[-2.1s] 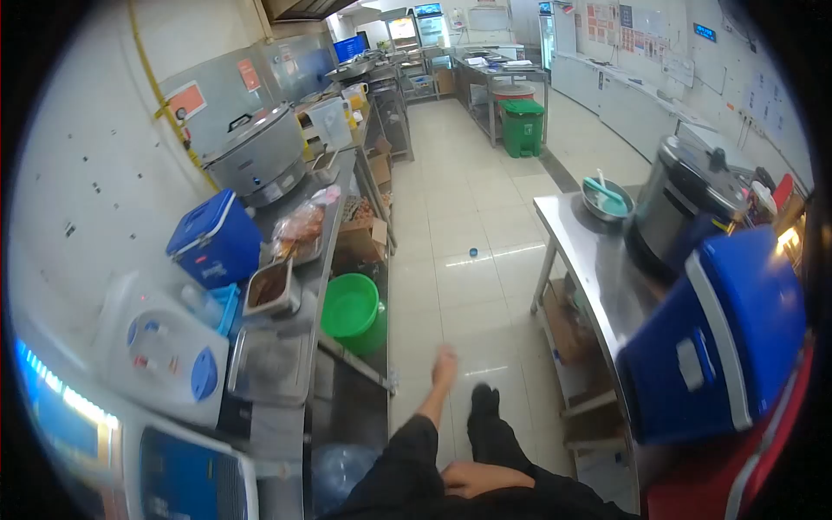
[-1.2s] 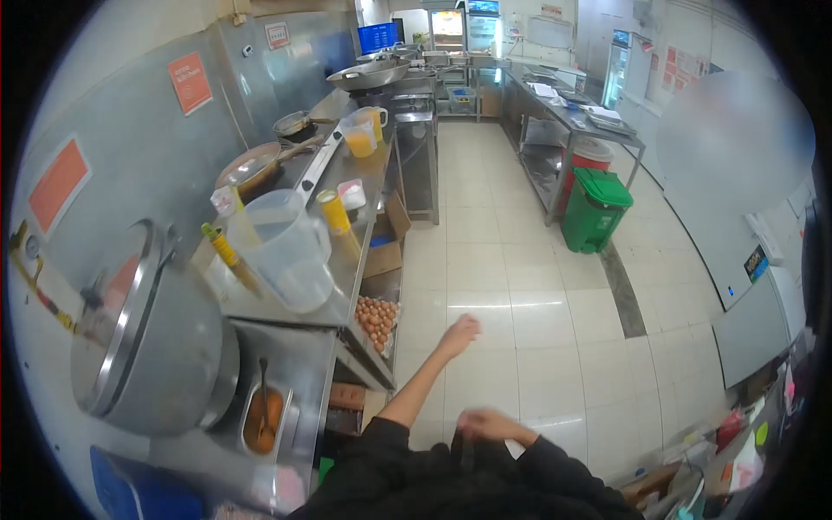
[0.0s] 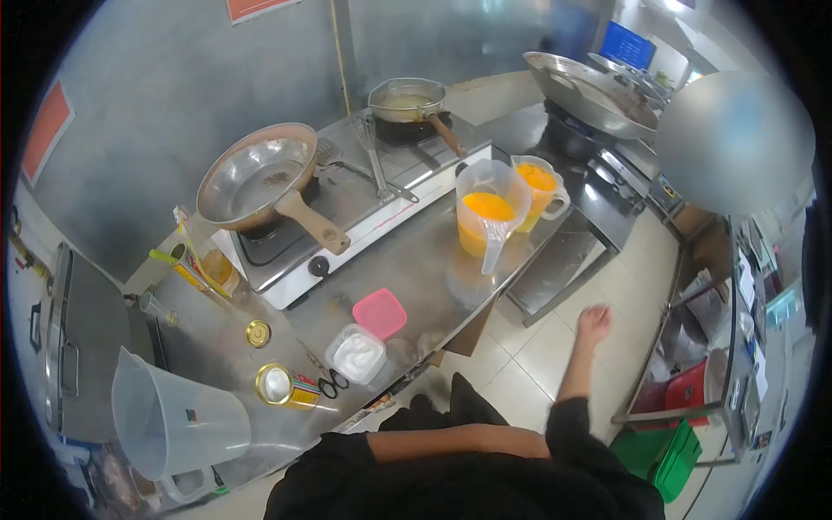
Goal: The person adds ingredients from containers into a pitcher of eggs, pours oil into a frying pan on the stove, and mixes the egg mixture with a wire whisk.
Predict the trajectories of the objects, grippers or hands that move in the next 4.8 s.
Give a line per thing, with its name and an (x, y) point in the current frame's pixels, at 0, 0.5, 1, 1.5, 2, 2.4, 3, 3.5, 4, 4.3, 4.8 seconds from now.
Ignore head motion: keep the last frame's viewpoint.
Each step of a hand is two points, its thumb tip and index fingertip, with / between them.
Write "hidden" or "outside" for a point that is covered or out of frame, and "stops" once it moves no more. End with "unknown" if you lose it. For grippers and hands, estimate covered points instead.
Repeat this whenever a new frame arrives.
large clear pitcher of eggs: (490, 211) (490, 211) (490, 211) (490, 211) (479, 224) (448, 249) hidden hidden hidden hidden hidden
clear plastic wrap: hidden hidden hidden (515, 208) (503, 181) (636, 140) (669, 496) outside outside outside (682, 486)
left hand: (542, 459)/(536, 456) (613, 382)/(603, 379) (519, 277)/(518, 276) (494, 221)/(486, 222) (499, 251)/(486, 251) (474, 289)/(454, 288) (647, 504)/(654, 497) outside/(675, 519) (727, 484)/(722, 484) (736, 436)/(733, 434) (717, 437)/(711, 432)
right hand: (604, 314)/(602, 310) (520, 344)/(516, 346) (528, 238)/(521, 244) (523, 190)/(523, 196) (516, 139)/(518, 136) (652, 173)/(646, 178) (689, 498)/(686, 499) outside/(679, 519) outside outside (684, 485)/(681, 486)

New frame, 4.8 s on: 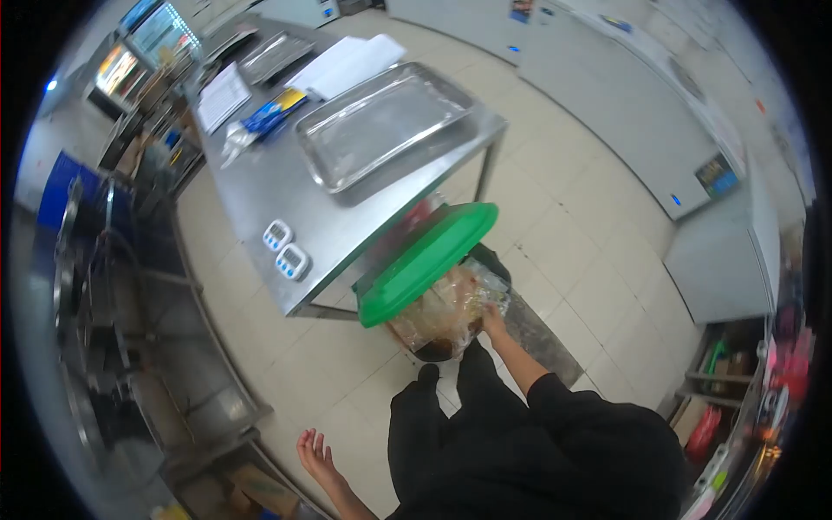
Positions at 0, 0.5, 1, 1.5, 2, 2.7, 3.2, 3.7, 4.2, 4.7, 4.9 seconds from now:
left hand: (307, 442)/(305, 433) outside outside outside outside outside outside unknown
right hand: (481, 314)/(484, 311) (448, 393)/(452, 389) (335, 502)/(335, 500) outside outside unknown

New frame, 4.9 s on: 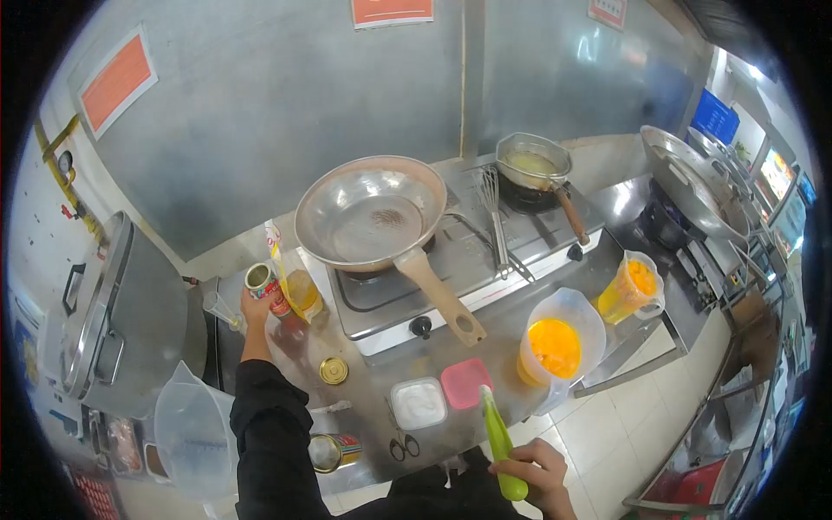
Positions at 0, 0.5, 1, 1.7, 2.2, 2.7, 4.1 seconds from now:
green measuring spoon: (501, 442) (502, 453) (521, 449) (549, 443) (590, 479) (620, 469) (697, 386)
empty yellow and red can: (266, 290) (272, 271) (248, 266) (149, 239) outside outside (573, 328)
left hand: (276, 292)/(246, 276) (264, 277)/(243, 258) unknown
right hand: (499, 473)/(497, 463) (509, 479)/(513, 472) unknown

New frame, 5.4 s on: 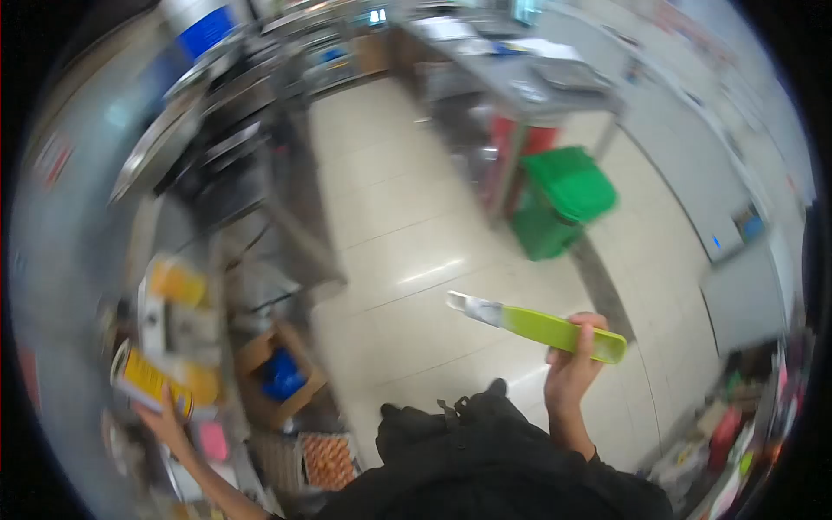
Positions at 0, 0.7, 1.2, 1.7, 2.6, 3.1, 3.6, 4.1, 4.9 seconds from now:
green measuring spoon: (537, 326) (723, 230) (708, 209) (702, 182) (672, 181) (660, 147) (542, 134) (289, 272) (174, 497)
empty yellow and red can: (152, 381) (613, 191) (630, 193) (607, 178) (585, 181) (589, 163) hidden hidden hidden
left hand: (165, 384)/(144, 383) (610, 216)/(598, 191) (619, 215)/(616, 197) (605, 196)/(593, 180) (579, 198)/(573, 185) (592, 184)/(586, 183) (514, 294)/(498, 296) (330, 443)/(327, 442) outside
right hand: (589, 323)/(576, 321) (741, 238)/(736, 238) (726, 214)/(721, 216) (718, 183)/(714, 185) (684, 174)/(682, 181) (673, 142)/(668, 148) (558, 122)/(551, 124) (295, 231)/(293, 240) (178, 493)/(168, 491)

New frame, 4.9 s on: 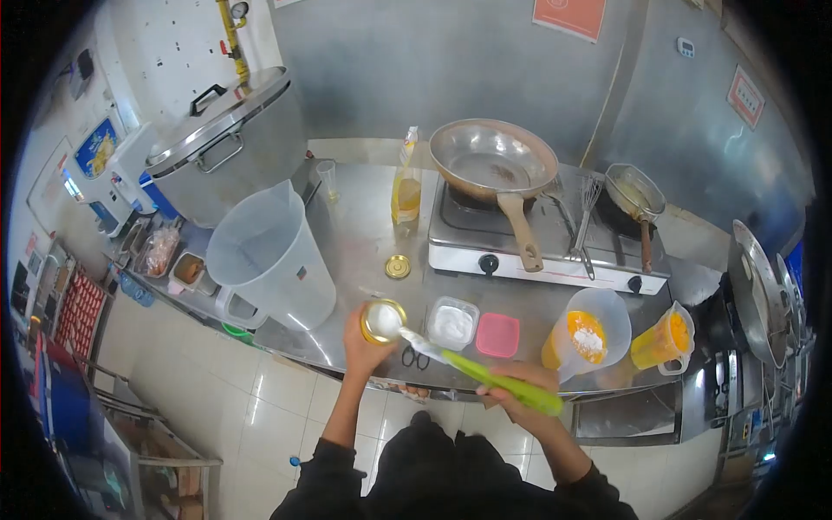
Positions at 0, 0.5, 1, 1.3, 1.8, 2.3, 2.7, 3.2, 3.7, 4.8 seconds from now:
green measuring spoon: (482, 373) (574, 356) (672, 344) (659, 356) (643, 320) (644, 363) (656, 333) (660, 335) (630, 370) (414, 276)
yellow can of white powder: (382, 321) (490, 356) (558, 330) (549, 328) (565, 331) (548, 320) (569, 333) (555, 324) (519, 329) (347, 212)
left hand: (396, 337)/(369, 307) (503, 374)/(493, 331) (582, 347)/(570, 303) (572, 345)/(561, 301) (582, 346)/(577, 303) (571, 337)/(563, 296) (586, 350)/(586, 306) (579, 340)/(572, 297) (561, 344)/(543, 306) (364, 215)/(326, 210)
right hand: (489, 394)/(495, 371) (597, 343)/(588, 343) (681, 362)/(680, 350) (658, 381)/(662, 365) (655, 312)/(646, 310) (648, 385)/(650, 371) (654, 338)/(652, 325) (672, 344)/(669, 334) (641, 401)/(637, 393) (412, 284)/(416, 271)

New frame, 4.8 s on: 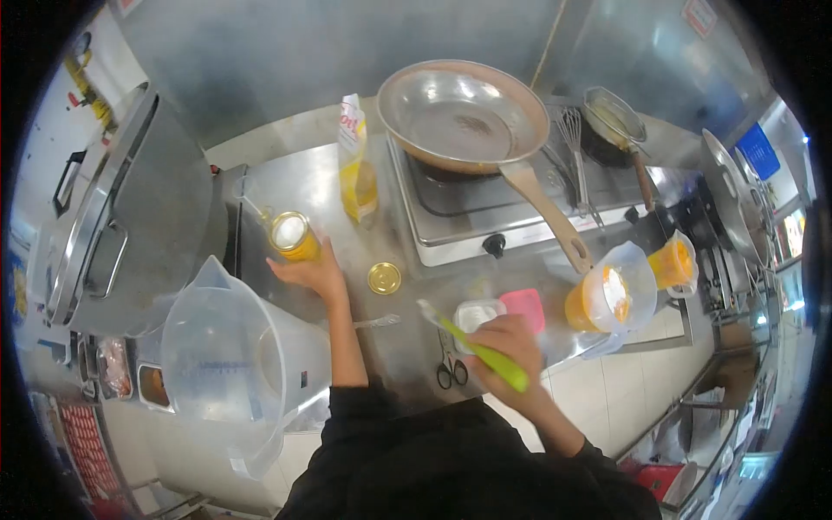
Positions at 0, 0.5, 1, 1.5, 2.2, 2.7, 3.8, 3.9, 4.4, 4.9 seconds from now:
green measuring spoon: (473, 346) (548, 347) (598, 375) (672, 352) (721, 315) (716, 287) (350, 275) (346, 281) (343, 288) hidden
small clear tub of white powder: (478, 321) (485, 322) (500, 367) (590, 371) (656, 334) (624, 353) (330, 290) (330, 290) (322, 301) (322, 301)
cooking oil pouch: (356, 164) (356, 164) (356, 164) (356, 164) (356, 164) (356, 164) (356, 164) (356, 164) (354, 161) (419, 43)
left hand: (325, 241)/(274, 257) (492, 351)/(471, 296) (518, 389)/(483, 348) (593, 392)/(588, 342) (656, 358)/(654, 307) (626, 373)/(609, 333) (359, 291)/(303, 297) (364, 306)/(310, 307) (398, 385)/(354, 361) (373, 229)/(317, 188)
right hand: (472, 355)/(476, 341) (543, 352)/(546, 332) (595, 373)/(593, 355) (640, 372)/(640, 365) (696, 322)/(689, 311) (687, 288)/(688, 284) (341, 263)/(346, 253) (341, 265)/(348, 257) (351, 148)/(367, 145) outside

